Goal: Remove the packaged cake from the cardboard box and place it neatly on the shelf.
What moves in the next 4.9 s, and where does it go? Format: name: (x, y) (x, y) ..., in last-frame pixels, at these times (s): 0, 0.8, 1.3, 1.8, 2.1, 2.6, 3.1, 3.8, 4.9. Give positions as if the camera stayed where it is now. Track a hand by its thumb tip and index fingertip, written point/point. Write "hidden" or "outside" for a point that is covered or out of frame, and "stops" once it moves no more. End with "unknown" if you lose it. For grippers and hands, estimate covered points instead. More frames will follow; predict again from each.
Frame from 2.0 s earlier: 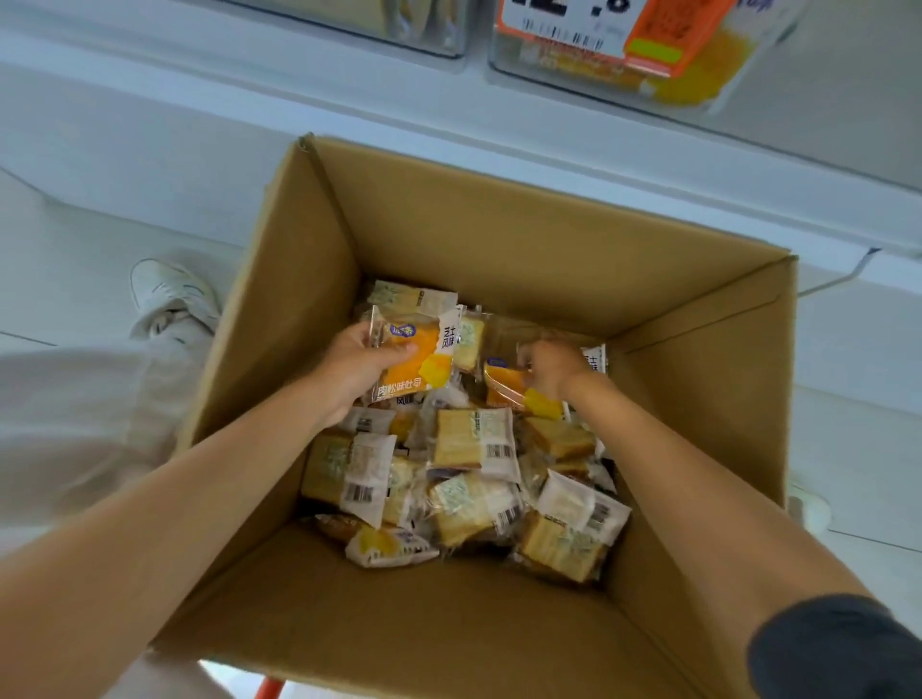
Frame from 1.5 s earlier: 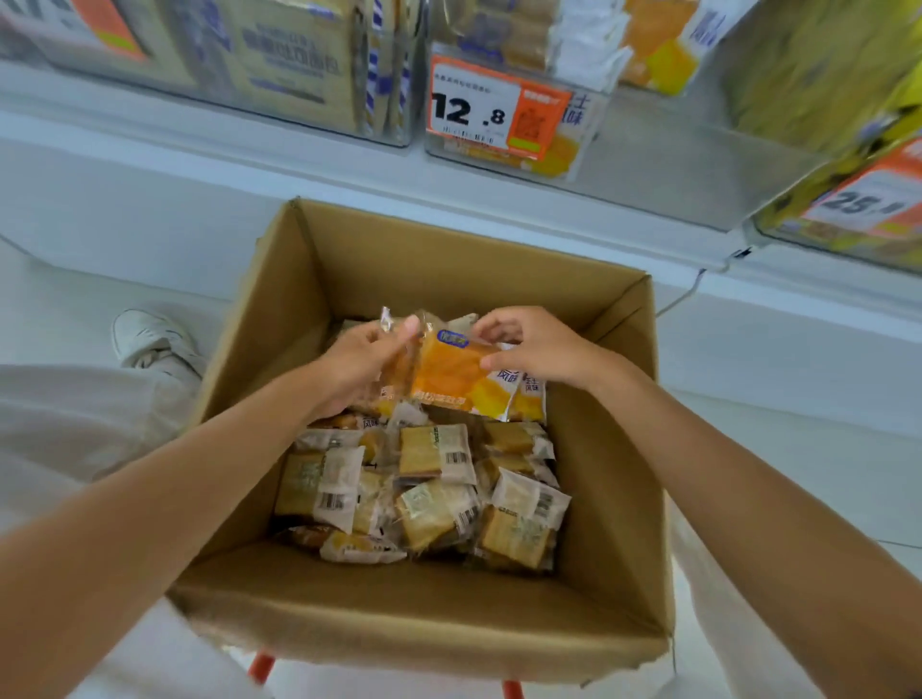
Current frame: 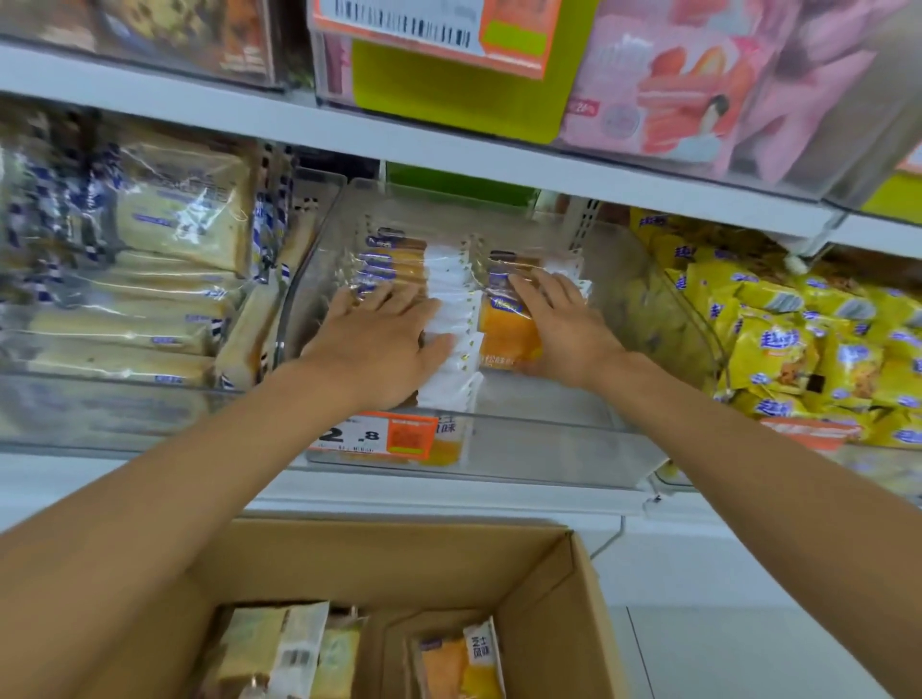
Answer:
orange and white cake packet: (516, 331) (535, 339) (535, 339) (535, 339) (535, 339) (535, 339) (535, 339) (535, 339) hidden
orange and white cake packet: (460, 664) (460, 664) (451, 685) outside outside outside hidden hidden hidden
orange and white cake packet: outside outside outside outside outside outside (457, 615) (545, 363) (526, 365)
left hand: (450, 332)/(438, 291) (298, 644)/(287, 672) outside outside outside outside (443, 566)/(429, 548) (439, 344)/(435, 297) (436, 341)/(434, 299)
right hand: (507, 372)/(517, 274) (435, 675)/(422, 650) (469, 673)/(461, 648) outside/(334, 657) outside outside (420, 694)/(431, 487) (533, 386)/(550, 321) (521, 403)/(510, 298)

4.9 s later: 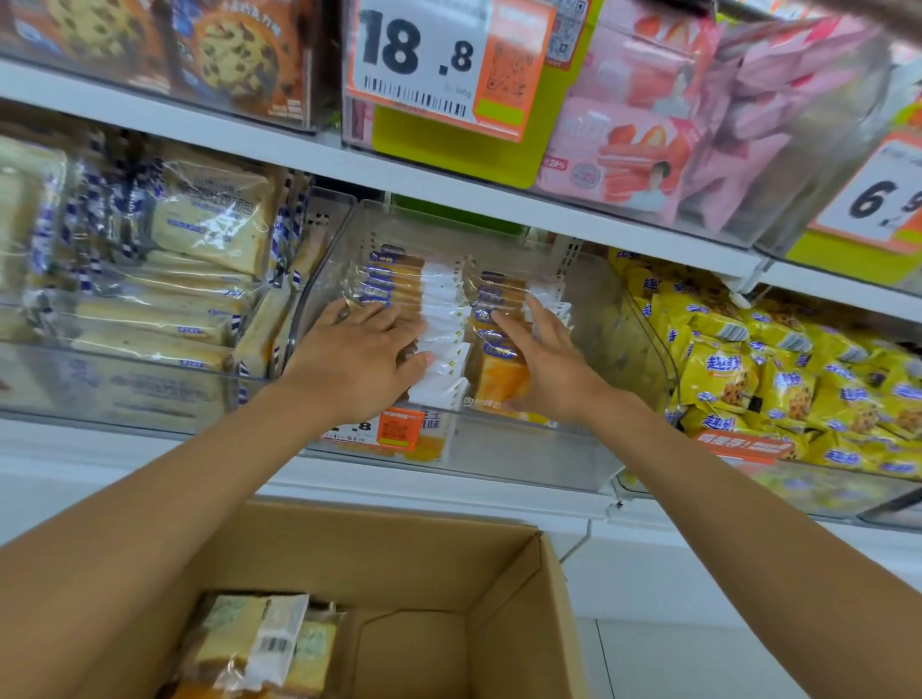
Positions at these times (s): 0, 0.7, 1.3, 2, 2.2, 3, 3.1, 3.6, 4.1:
orange and white cake packet: (510, 378) (532, 380) stops
orange and white cake packet: outside outside outside (288, 697) outside (239, 686) (240, 683) (267, 636) (249, 660)
orange and white cake packet: outside outside outside outside outside (411, 670) (410, 671) outside (361, 648)
left hand: (428, 348)/(429, 312) (370, 486)/(364, 493) outside (270, 697)/(278, 682) outside/(285, 695) (225, 665)/(229, 672) (225, 663)/(232, 669) (262, 634)/(262, 646) (327, 599)/(336, 618)
right hand: (503, 411)/(498, 315) (428, 515)/(417, 485) outside (366, 631)/(365, 625) (359, 661)/(356, 659) outside/(378, 662) outside/(380, 663) (335, 649)/(322, 668) (372, 615)/(361, 572)

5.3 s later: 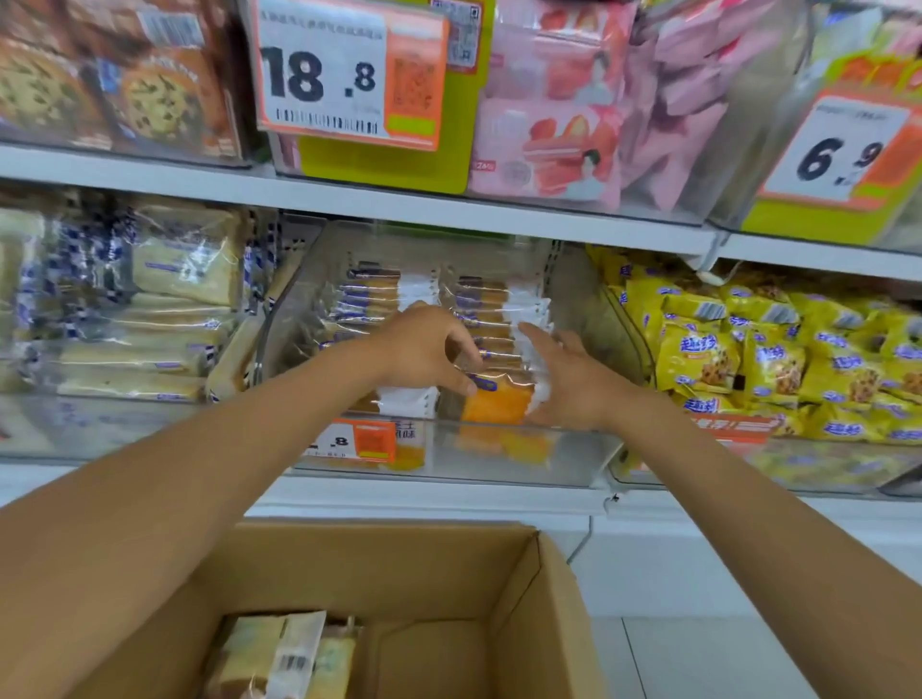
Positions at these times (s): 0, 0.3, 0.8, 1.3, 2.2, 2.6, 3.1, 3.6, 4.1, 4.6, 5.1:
orange and white cake packet: (501, 399) (495, 393) (500, 418) stops
orange and white cake packet: outside outside outside outside outside outside (290, 695) (262, 632) (292, 613) (327, 521) hidden
orange and white cake packet: outside outside outside outside outside outside outside (307, 678) (354, 630) (413, 567) (576, 342)
left hand: (482, 393)/(482, 365) (462, 373)/(466, 365) (447, 368)/(441, 357) (305, 647)/(303, 648) outside/(326, 648) outside outside/(267, 684) (291, 677)/(322, 649) (276, 585)/(334, 588) (353, 578)/(369, 525) (529, 326)/(518, 290)
right hand: (508, 428)/(518, 322) (509, 425)/(511, 337) (486, 398)/(508, 327) (411, 674)/(409, 642) (350, 688)/outside outside/(381, 679) outside (331, 669)/(308, 643) (347, 615)/(381, 479) (406, 564)/(456, 490) (575, 357)/(621, 300)

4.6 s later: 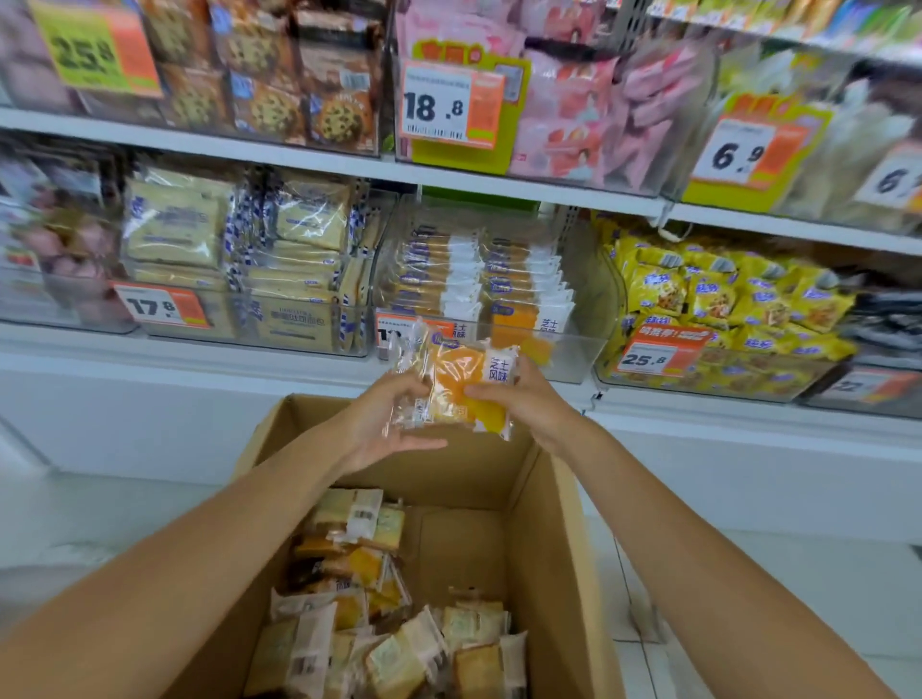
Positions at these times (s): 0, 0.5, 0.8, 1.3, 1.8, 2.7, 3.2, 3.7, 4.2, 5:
orange and white cake packet: (470, 386) (568, 273) (548, 306) (528, 326) (526, 335) (526, 345) stops
orange and white cake packet: (405, 656) (405, 656) (405, 656) (405, 656) (405, 656) (405, 656) (405, 656) (405, 656) (405, 656) (403, 548)
left hand: (436, 393)/(440, 378) (540, 265)/(534, 243) (515, 310)/(518, 286) (501, 312)/(503, 290) (500, 308)/(512, 299) (492, 310)/(492, 278) (488, 309)/(494, 281) (445, 363)/(440, 363) (339, 542)/(339, 542) (378, 530)/(371, 519)
right hand: (464, 390)/(491, 361) (569, 285)/(599, 249) (543, 315)/(582, 256) (542, 312)/(550, 295) (525, 305)/(519, 298) (520, 292)/(560, 279) (511, 293)/(549, 271) (488, 363)/(482, 359) (438, 599)/(432, 591) (412, 546)/(416, 505)

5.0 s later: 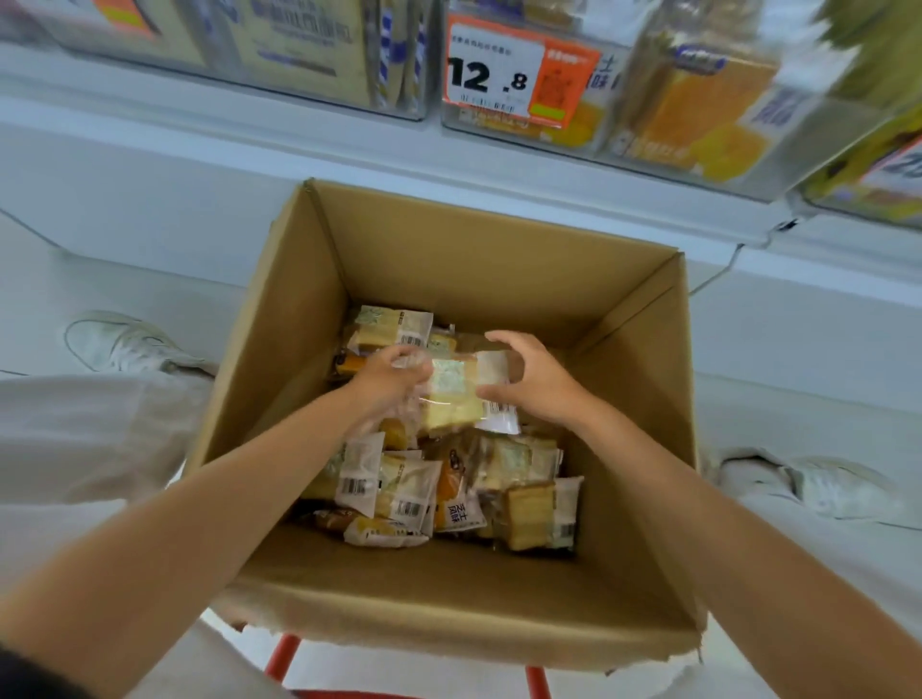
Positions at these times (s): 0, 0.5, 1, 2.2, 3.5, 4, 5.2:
orange and white cake packet: (464, 392) (493, 386) (451, 388) (483, 261) hidden hidden hidden
orange and white cake packet: (516, 461) (516, 461) (516, 461) (527, 299) outside outside outside
left hand: (434, 366)/(424, 350) (456, 336)/(459, 369) (440, 364)/(438, 378) (510, 331)/(512, 283) (711, 7)/outside (715, 7)/outside outside
right hand: (475, 391)/(481, 342) (513, 351)/(505, 362) (521, 436)/(515, 405) (530, 295)/(570, 228) outside outside outside

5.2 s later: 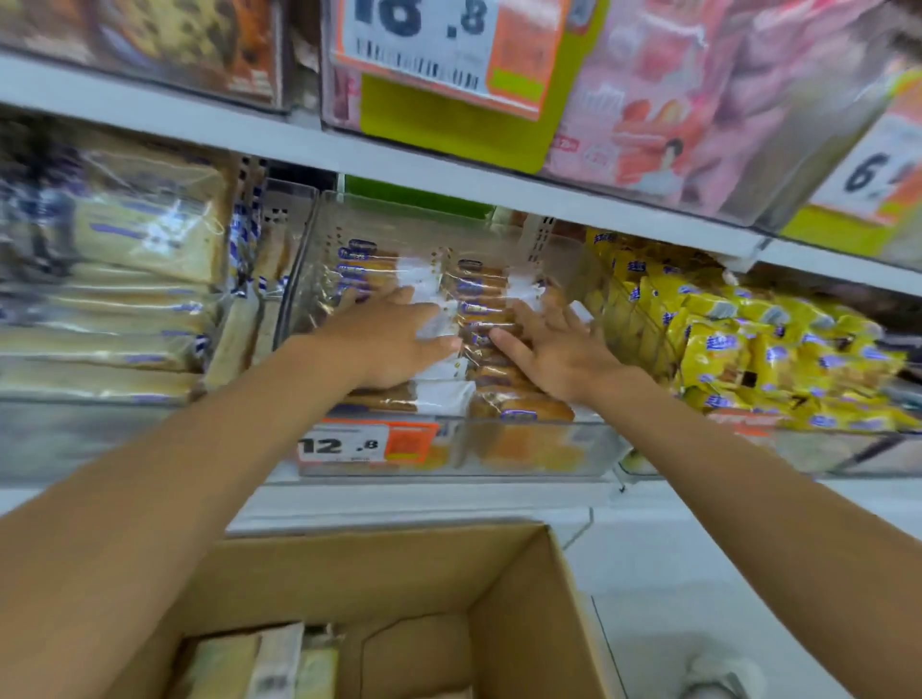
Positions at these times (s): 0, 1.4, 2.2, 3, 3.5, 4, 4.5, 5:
orange and white cake packet: (579, 314) hidden hidden (599, 358) hidden hidden hidden hidden
orange and white cake packet: hidden outside outside (355, 633) hidden hidden hidden hidden
orange and white cake packet: outside outside outside outside (708, 357) (633, 340) (637, 357) (611, 357)
left hand: (462, 339)/(446, 304) outside/(343, 689) outside (425, 684)/(396, 643) (506, 364)/(507, 326) (546, 385)/(533, 325) (544, 384)/(530, 327) (544, 387)/(526, 332)
right hand: (497, 333)/(512, 304) outside outside (396, 680)/(390, 579) (674, 381)/(759, 329) (608, 345)/(664, 308) (610, 343)/(638, 268) (549, 331)/(599, 271)

